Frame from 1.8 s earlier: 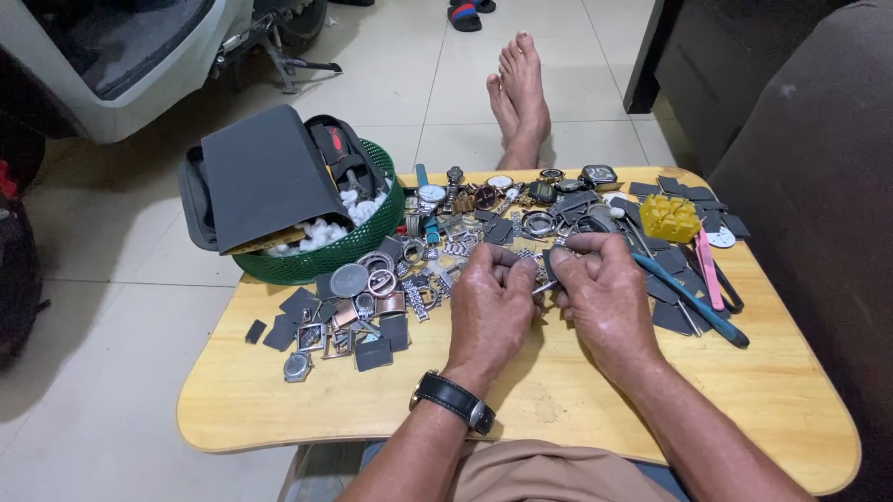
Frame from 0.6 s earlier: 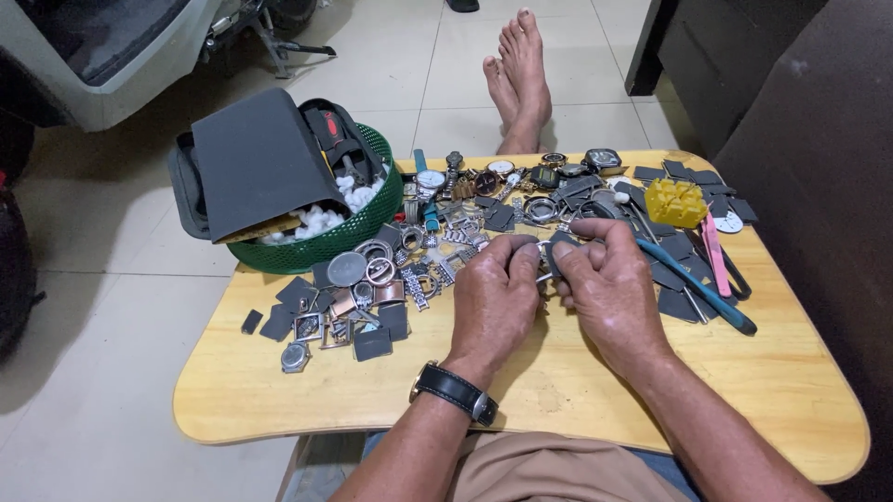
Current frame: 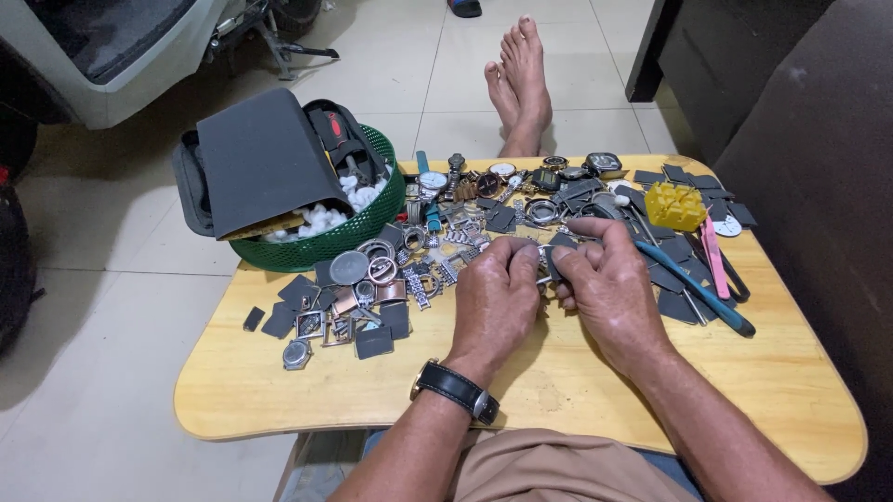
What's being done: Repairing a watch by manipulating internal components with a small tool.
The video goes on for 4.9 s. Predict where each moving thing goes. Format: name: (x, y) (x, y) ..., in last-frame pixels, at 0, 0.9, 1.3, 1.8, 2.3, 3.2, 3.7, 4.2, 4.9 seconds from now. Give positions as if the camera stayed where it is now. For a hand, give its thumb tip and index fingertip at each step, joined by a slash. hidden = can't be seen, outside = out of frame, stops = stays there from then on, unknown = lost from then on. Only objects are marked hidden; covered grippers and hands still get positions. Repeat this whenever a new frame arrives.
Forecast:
silver metal buckle: (544, 265) (552, 270) (564, 264) (549, 264) (543, 264) (544, 272) stops
small dark gray sandpaper piece: (560, 251) (564, 240) (574, 233) (555, 228) (555, 255) stops
left hand: (525, 251)/(539, 255) (536, 248)/(550, 254) (549, 234)/(559, 242) (529, 237)/(544, 241) (524, 242)/(539, 248) (527, 247)/(538, 255) stops
right hand: (560, 253)/(574, 227) (565, 245)/(579, 225) (580, 235)/(592, 224) (560, 231)/(576, 212) (561, 252)/(573, 221) (556, 247)/(567, 226) (550, 242)/(570, 228) (555, 247)/(569, 231) (550, 254)/(563, 227)

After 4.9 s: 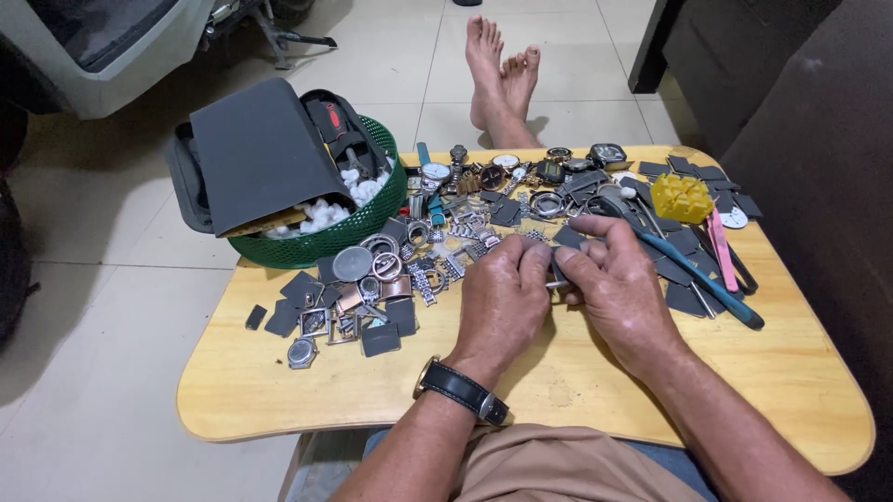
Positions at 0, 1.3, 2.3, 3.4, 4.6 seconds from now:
silver metal buckle: (553, 275) (552, 267) (546, 263) (546, 253) (541, 256)
left hand: (539, 248)/(551, 257) (531, 249)/(540, 244) (532, 250)/(531, 246) (529, 238)/(540, 242) (522, 240)/(532, 247)

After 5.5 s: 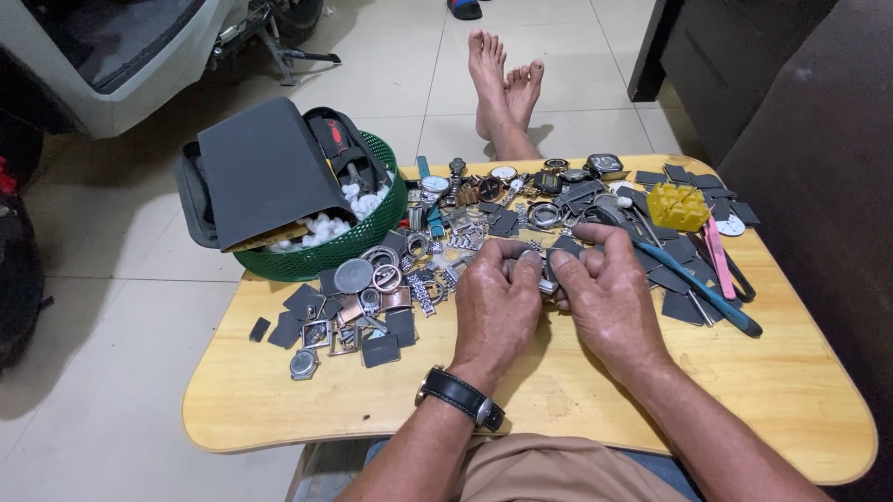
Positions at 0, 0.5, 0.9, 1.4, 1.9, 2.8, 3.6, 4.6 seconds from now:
left hand: (528, 261)/(533, 253) (533, 262)/(534, 258) (541, 264)/(538, 261) (526, 256)/(530, 257) (522, 253)/(526, 254) (525, 256)/(535, 263) (524, 253)/(532, 234) (524, 257)/(539, 251)
right hand: (559, 258)/(578, 231) (564, 250)/(579, 232) (571, 248)/(585, 229) (553, 259)/(565, 235) (548, 260)/(555, 237) (565, 249)/(580, 232) stops

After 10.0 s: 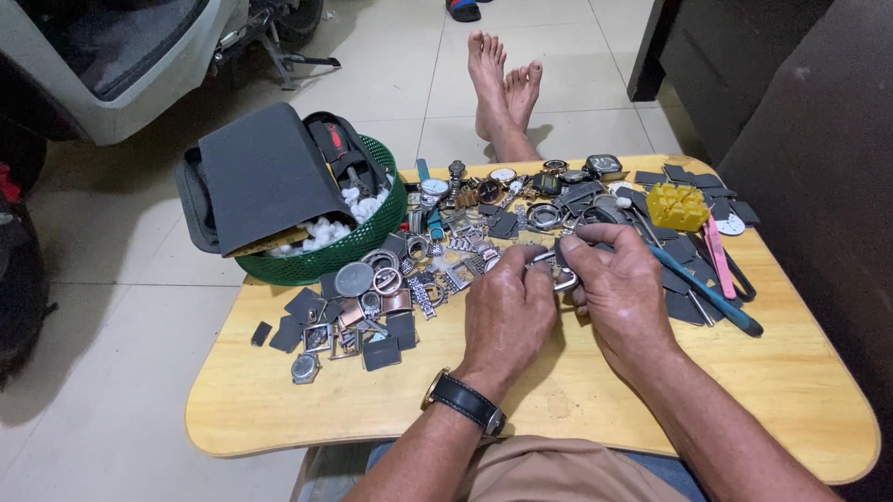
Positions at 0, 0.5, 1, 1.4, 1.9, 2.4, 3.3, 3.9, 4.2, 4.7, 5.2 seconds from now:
left hand: (538, 268)/(547, 256) (520, 260)/(526, 259) (533, 262)/(546, 248) (530, 264)/(538, 254) (534, 260)/(546, 255) (532, 262)/(538, 257) (524, 256)/(532, 253) (532, 262)/(536, 245) (536, 270)/(543, 252) (536, 270)/(545, 246) (543, 265)/(557, 249)
right hand: (571, 240)/(582, 232) (558, 253)/(576, 233) (574, 240)/(588, 229) (569, 237)/(584, 228) (564, 239)/(580, 231) (565, 244)/(580, 229) (560, 257)/(577, 232) (565, 252)/(584, 233) (570, 241)/(584, 231) (561, 251)/(579, 233) (572, 241)/(584, 227)

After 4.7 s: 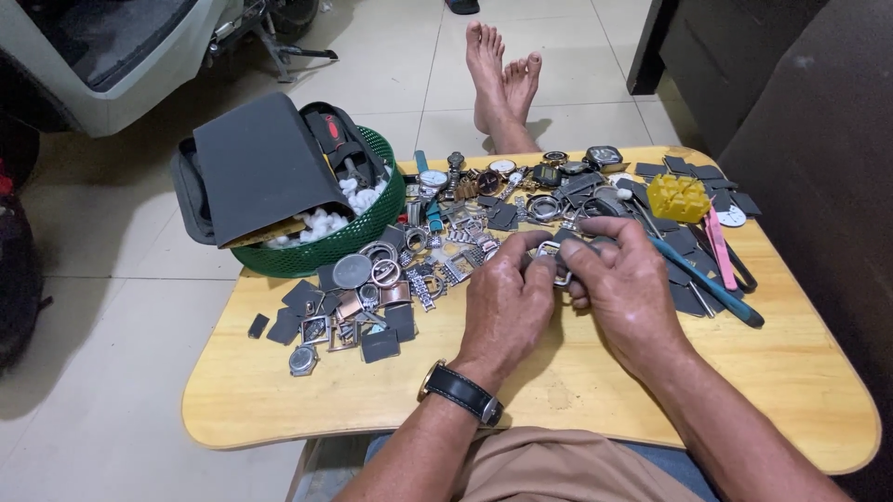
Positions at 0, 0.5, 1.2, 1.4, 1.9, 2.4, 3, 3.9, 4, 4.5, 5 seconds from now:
left hand: (539, 263)/(548, 239) (547, 258)/(560, 242) (543, 258)/(538, 250) (537, 253)/(532, 249) (538, 260)/(547, 247) (528, 254)/(530, 244) (537, 255)/(545, 251) (528, 257)/(538, 246) (540, 265)/(546, 252) (525, 255)/(536, 249) (528, 258)/(540, 257)
right hand: (565, 244)/(583, 226) (576, 234)/(588, 220) (569, 240)/(582, 224) (567, 249)/(580, 229) (581, 235)/(591, 226) (557, 258)/(574, 231) (577, 236)/(588, 224) (562, 252)/(580, 228) (580, 229)/(592, 221) (572, 238)/(584, 225) (561, 247)/(579, 228)

